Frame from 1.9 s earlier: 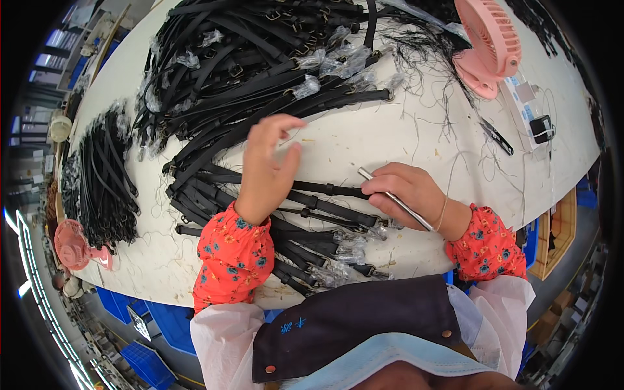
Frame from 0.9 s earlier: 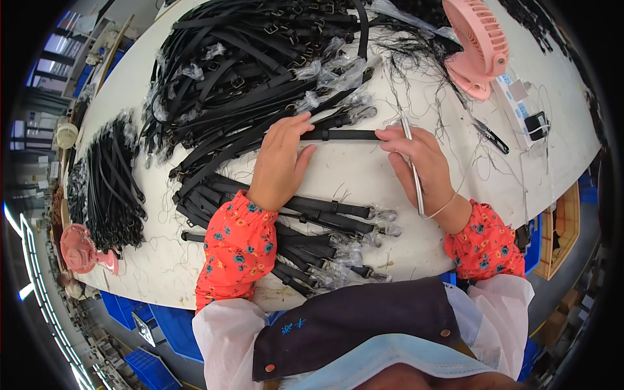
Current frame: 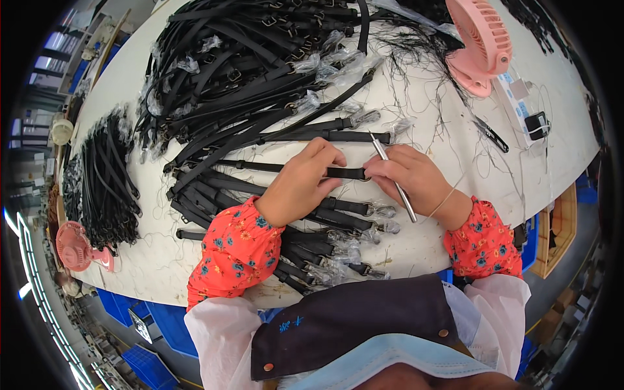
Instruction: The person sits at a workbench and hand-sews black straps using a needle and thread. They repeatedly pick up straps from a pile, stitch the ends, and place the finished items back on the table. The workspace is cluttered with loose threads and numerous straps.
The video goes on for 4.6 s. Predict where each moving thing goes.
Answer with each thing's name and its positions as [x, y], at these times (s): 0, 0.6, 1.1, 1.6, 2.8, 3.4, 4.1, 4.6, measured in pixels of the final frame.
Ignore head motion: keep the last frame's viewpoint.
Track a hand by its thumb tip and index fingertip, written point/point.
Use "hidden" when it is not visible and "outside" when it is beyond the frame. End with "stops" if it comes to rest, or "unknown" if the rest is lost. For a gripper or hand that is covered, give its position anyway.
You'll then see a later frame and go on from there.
silver pen-shaped tool with cord: [394, 179] [419, 160] [408, 163] [406, 163] [409, 164] [405, 164] [407, 169] [385, 190]
black strap with metal clasp: [330, 173] [279, 168] [277, 169] [278, 169] [282, 167] [282, 167] [292, 171] [287, 160]
left hand: [338, 185]/[341, 168] [342, 175]/[343, 169] [342, 183]/[342, 180] [341, 186]/[343, 183] [343, 177]/[343, 172] [343, 177]/[343, 172] [258, 118]/[261, 121] [191, 112]/[193, 110]
right hand: [379, 180]/[372, 172] [389, 166]/[372, 165] [381, 169]/[366, 172] [378, 169]/[365, 173] [379, 170]/[369, 177] [377, 170]/[367, 177] [383, 171]/[367, 170] [379, 188]/[364, 182]

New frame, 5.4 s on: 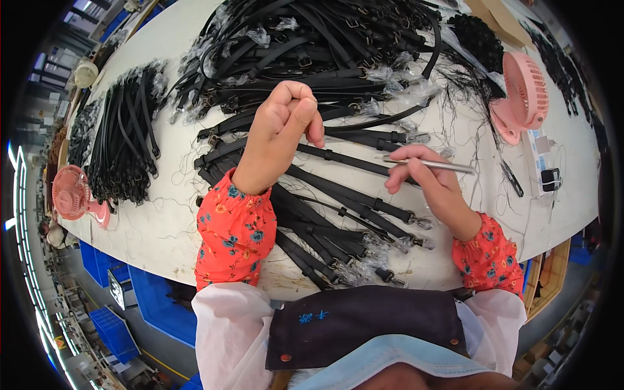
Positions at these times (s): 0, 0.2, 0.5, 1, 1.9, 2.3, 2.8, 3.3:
silver pen-shaped tool with cord: [432, 165] [401, 156] [391, 163] [389, 162] [408, 147] [410, 147] [445, 180] [431, 196]
left hand: [311, 98]/[314, 104] [325, 106]/[327, 110] [335, 113]/[337, 114] [328, 110]/[329, 111] [331, 159]/[332, 156] [284, 109]/[283, 109] [341, 171]/[350, 153] [318, 147]/[315, 142]
right hand: [411, 160]/[391, 158] [383, 156]/[365, 158] [371, 164]/[355, 162] [370, 162]/[355, 160] [394, 140]/[372, 143] [394, 140]/[373, 144] [426, 181]/[425, 167] [416, 198]/[416, 186]

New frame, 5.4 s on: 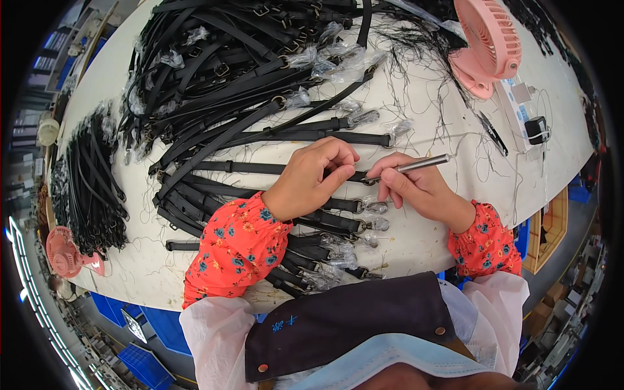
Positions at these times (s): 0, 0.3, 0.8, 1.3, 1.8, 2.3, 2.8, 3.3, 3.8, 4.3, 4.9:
silver pen-shaped tool with cord: [409, 167] [411, 166] [414, 165] [411, 166] [420, 151] [401, 169] [405, 171] [401, 170] [403, 179] [421, 160] [409, 160]
black strap with metal clasp: [271, 169] [272, 169] [275, 169] [273, 170] [332, 209] [267, 190] stops
black strap with metal clasp: [324, 136] [324, 136] [324, 136] [324, 136] [318, 138] [337, 167] [304, 163] [325, 175] [286, 171] stops

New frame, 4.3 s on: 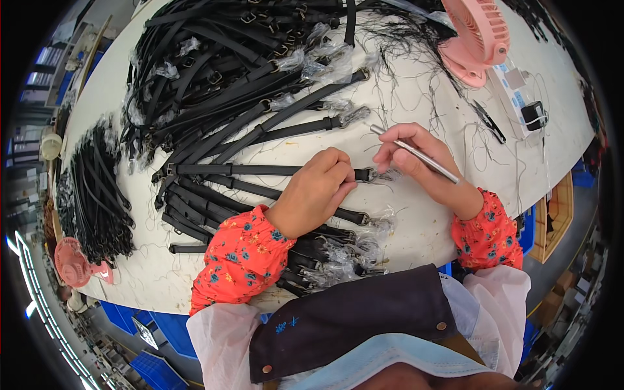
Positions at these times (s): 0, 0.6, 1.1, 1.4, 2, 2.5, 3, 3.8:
left hand: [349, 186]/[348, 177] [347, 175]/[345, 169] [347, 176]/[345, 170] [347, 175]/[344, 170] [351, 180]/[354, 161] [351, 174]/[351, 170] [352, 171]/[351, 168] [347, 164]/[347, 164]
right hand: [397, 153]/[382, 148] [384, 159]/[385, 187] [383, 159]/[381, 184] [383, 159]/[377, 179] stops

